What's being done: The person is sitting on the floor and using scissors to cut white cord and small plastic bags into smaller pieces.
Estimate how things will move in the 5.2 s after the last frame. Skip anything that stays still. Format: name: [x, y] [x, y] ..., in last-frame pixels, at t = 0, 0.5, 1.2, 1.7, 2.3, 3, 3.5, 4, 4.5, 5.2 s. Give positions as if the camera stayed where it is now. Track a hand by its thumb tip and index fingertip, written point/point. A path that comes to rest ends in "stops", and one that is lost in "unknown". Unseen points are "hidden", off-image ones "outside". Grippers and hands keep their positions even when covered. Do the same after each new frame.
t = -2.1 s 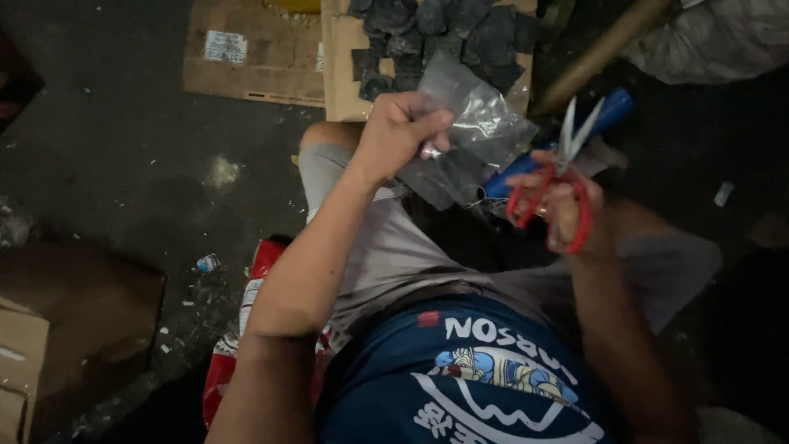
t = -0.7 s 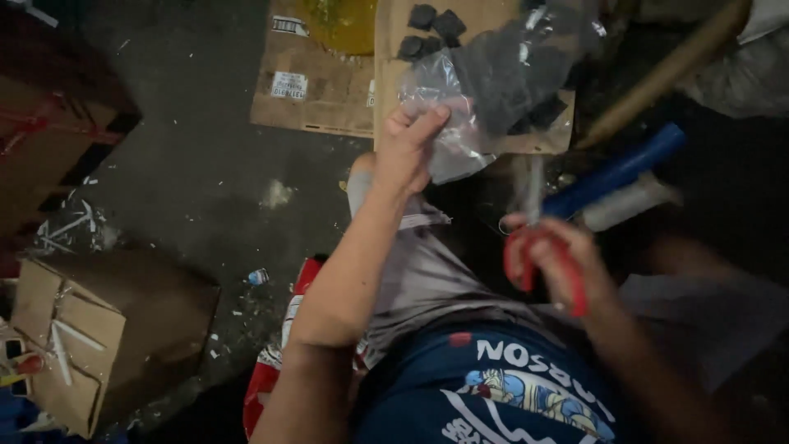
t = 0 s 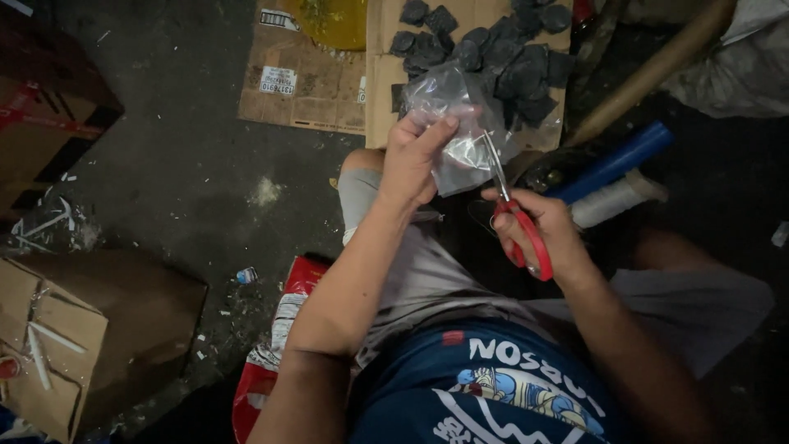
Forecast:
red-handled scissors: [509, 207] [524, 211] [590, 236] [600, 239] [609, 245] [638, 214] [644, 184] [615, 190] [588, 191] [605, 173]
clear plastic bag: [459, 130] [489, 145] [572, 187] [548, 210] [561, 221] [580, 204] [582, 180] [542, 219] [534, 223] [543, 183]
left hand: [464, 112]/[449, 116] [495, 133]/[482, 135] [573, 175]/[572, 170] [560, 206]/[554, 201] [579, 217]/[575, 210] [599, 200]/[590, 196] [568, 185]/[569, 182] [549, 190]/[576, 197] [557, 200]/[574, 194] [536, 168]/[536, 167]
right hand: [494, 217]/[485, 196] [504, 211]/[503, 228] [592, 243]/[563, 240] [633, 249]/[576, 257] [640, 245]/[594, 261] [589, 219]/[621, 196] [592, 190]/[619, 168] [568, 214]/[581, 173] [545, 225]/[557, 202] [552, 187]/[578, 155]

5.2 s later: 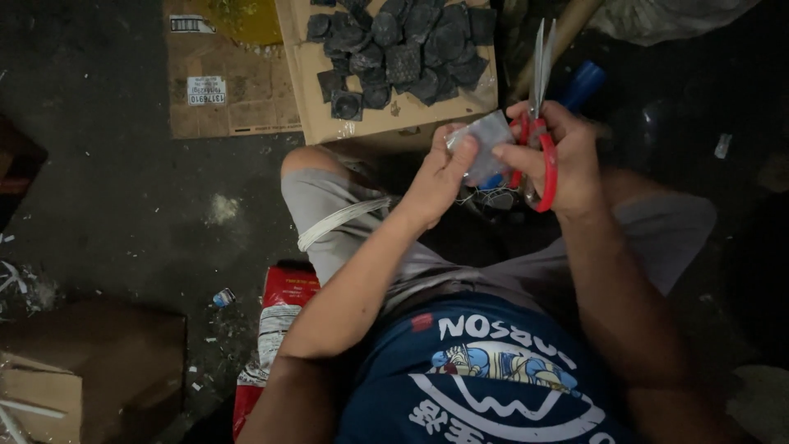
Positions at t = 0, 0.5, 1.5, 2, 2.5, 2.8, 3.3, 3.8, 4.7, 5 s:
red-handled scissors: [538, 126] [534, 130] [508, 178] [537, 131] [502, 187] [494, 191] [494, 182] [518, 175] [492, 185] [508, 161]
clear plastic bag: [482, 148] [464, 124] [467, 141] [479, 161] [442, 144] [450, 151] [452, 155] [446, 177] [439, 147] [461, 171]
left hand: [470, 135]/[474, 132] [465, 127]/[458, 130] [465, 149]/[460, 145] [476, 178]/[470, 157] [442, 138]/[434, 135] [456, 147]/[446, 139] [463, 156]/[454, 150] [450, 175]/[442, 172] [435, 142]/[428, 141] [464, 175]/[460, 163]
right hand: [490, 151]/[509, 113] [509, 142]/[508, 117] [555, 165]/[475, 188] [487, 166]/[509, 125] [483, 200]/[482, 180] [473, 203]/[470, 188] [474, 196]/[476, 189] [493, 188]/[499, 169] [490, 198]/[472, 180] [481, 182]/[483, 160]

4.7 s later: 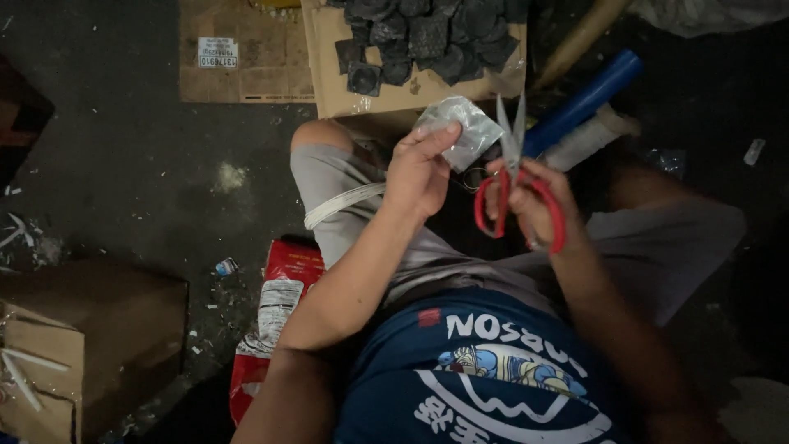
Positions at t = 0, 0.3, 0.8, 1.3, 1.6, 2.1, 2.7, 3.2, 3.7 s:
red-handled scissors: [514, 176] [535, 153] [551, 144] [530, 215] [518, 205] [517, 214] [520, 227] [533, 166] [563, 103]
clear plastic bag: [461, 132] [483, 159] [489, 148] [453, 132] [475, 164] [469, 165] [452, 147] [496, 171] [531, 97]
left hand: [458, 126]/[450, 124] [487, 164]/[483, 151] [501, 168]/[496, 146] [450, 147]/[449, 134] [460, 182]/[465, 164] [452, 182]/[461, 162] [448, 164]/[451, 148] [488, 181]/[485, 181] [489, 102]/[485, 109]
right hand: [511, 191]/[493, 170] [503, 173]/[508, 149] [501, 166]/[527, 128] [550, 226]/[498, 213] [549, 215]/[506, 201] [570, 238]/[513, 245] [553, 234]/[489, 237] [499, 176]/[518, 156] [537, 105]/[558, 92]

